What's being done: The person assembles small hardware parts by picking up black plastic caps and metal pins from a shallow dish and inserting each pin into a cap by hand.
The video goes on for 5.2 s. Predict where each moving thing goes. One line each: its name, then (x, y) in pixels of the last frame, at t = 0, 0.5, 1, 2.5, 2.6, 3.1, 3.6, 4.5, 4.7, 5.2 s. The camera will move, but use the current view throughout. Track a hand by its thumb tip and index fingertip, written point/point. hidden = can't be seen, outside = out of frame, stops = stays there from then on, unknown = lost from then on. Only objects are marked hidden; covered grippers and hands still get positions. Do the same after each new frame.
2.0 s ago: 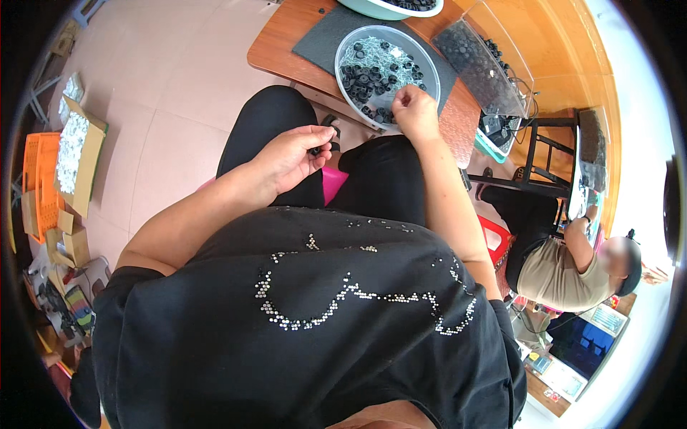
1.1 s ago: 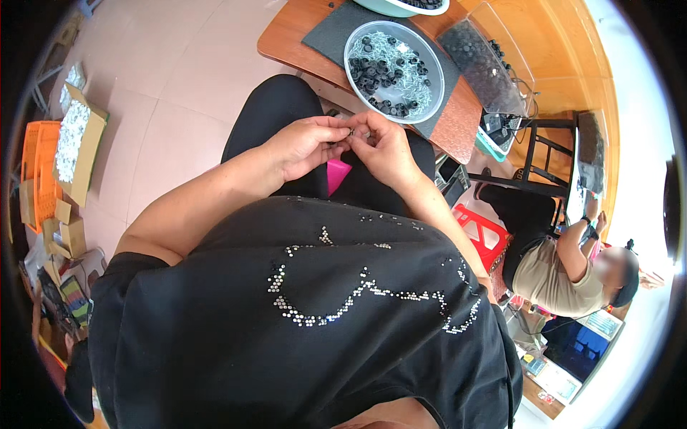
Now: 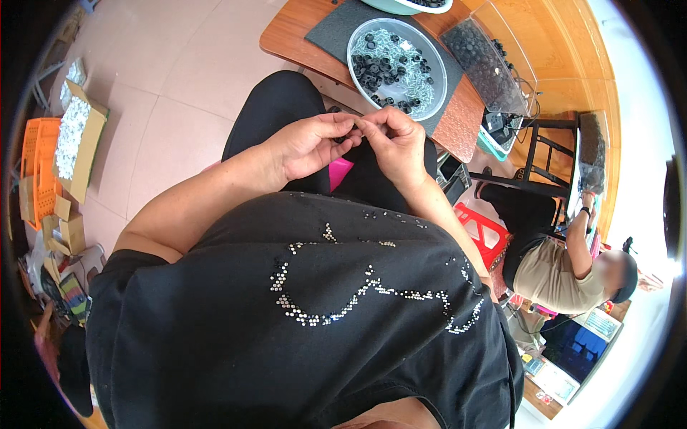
black plastic cap: (354, 124) (360, 120) (379, 114) (374, 124) (372, 125) (368, 125) (367, 127) (369, 131) stops
black plastic cap: (339, 138) (342, 136) (338, 131) (358, 121) stops
right hand: (363, 121)/(368, 122) (363, 126)/(365, 111) (380, 117)/(382, 109) (371, 132)/(379, 116) (370, 132)/(376, 117) (364, 133)/(373, 122) (361, 134)/(373, 125) (362, 137)/(372, 124) (364, 138)/(371, 121) (367, 134)/(373, 123)

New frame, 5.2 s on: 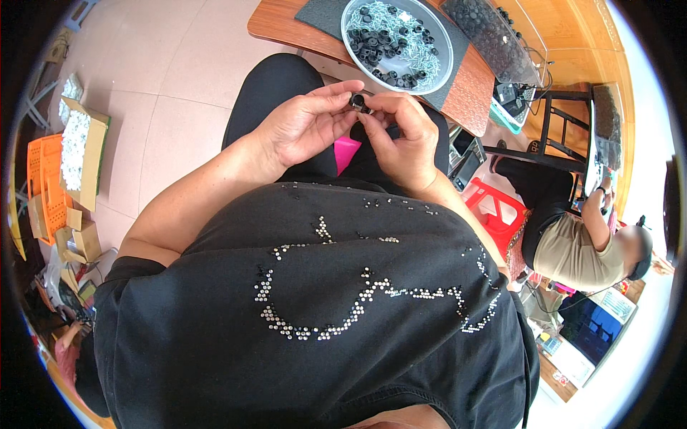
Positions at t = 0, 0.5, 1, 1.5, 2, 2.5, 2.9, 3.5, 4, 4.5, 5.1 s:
black plastic cap: (357, 101) (359, 102) (359, 104) (361, 112) (365, 116) (366, 115) (368, 115) (366, 104) stops
left hand: (345, 90)/(361, 83) (346, 92)/(364, 84) (349, 92)/(367, 87) (356, 99)/(378, 97) (359, 103)/(383, 99) (360, 102)/(381, 94) (361, 99)/(382, 90) (356, 95)/(375, 90) (356, 97)/(369, 89) (355, 90)/(369, 84) (355, 90)/(371, 85)
right hand: (368, 111)/(373, 99) (368, 109)/(374, 98) (362, 115)/(371, 99) (358, 123)/(360, 100) (361, 125)/(366, 117) (360, 126)/(364, 110) (362, 129)/(368, 104) (369, 117)/(384, 105) (374, 115)/(381, 103) stops

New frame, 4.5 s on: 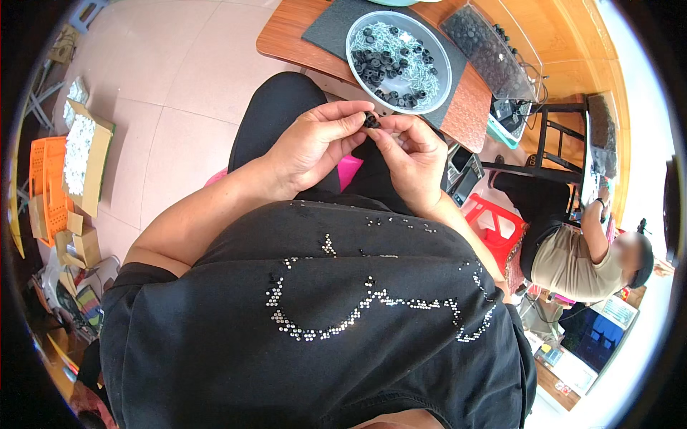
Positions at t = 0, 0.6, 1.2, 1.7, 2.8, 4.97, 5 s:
black plastic cap: (369, 120) (369, 120) (370, 123) (372, 126) (367, 132) (377, 134) (377, 133)
left hand: (359, 111)/(373, 105) (360, 111)/(374, 107) (361, 112)/(374, 109) (363, 111)/(380, 114) (364, 120)/(376, 114) (367, 139)/(381, 123) (368, 139)/(380, 124)
right hand: (377, 132)/(382, 123) (375, 131)/(384, 124) (379, 133)/(384, 123) (378, 134)/(382, 118) (369, 138)/(368, 125) (380, 140)/(375, 128) (379, 139)/(374, 129)

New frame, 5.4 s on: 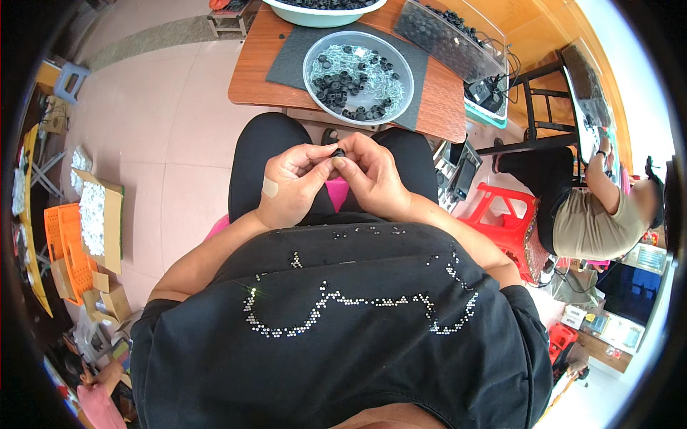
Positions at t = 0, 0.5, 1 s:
left hand: (333, 161)/(341, 145) (327, 145)/(336, 140) (329, 146)/(345, 138)
right hand: (339, 156)/(338, 152) (340, 169)/(342, 149) (339, 170)/(336, 152)

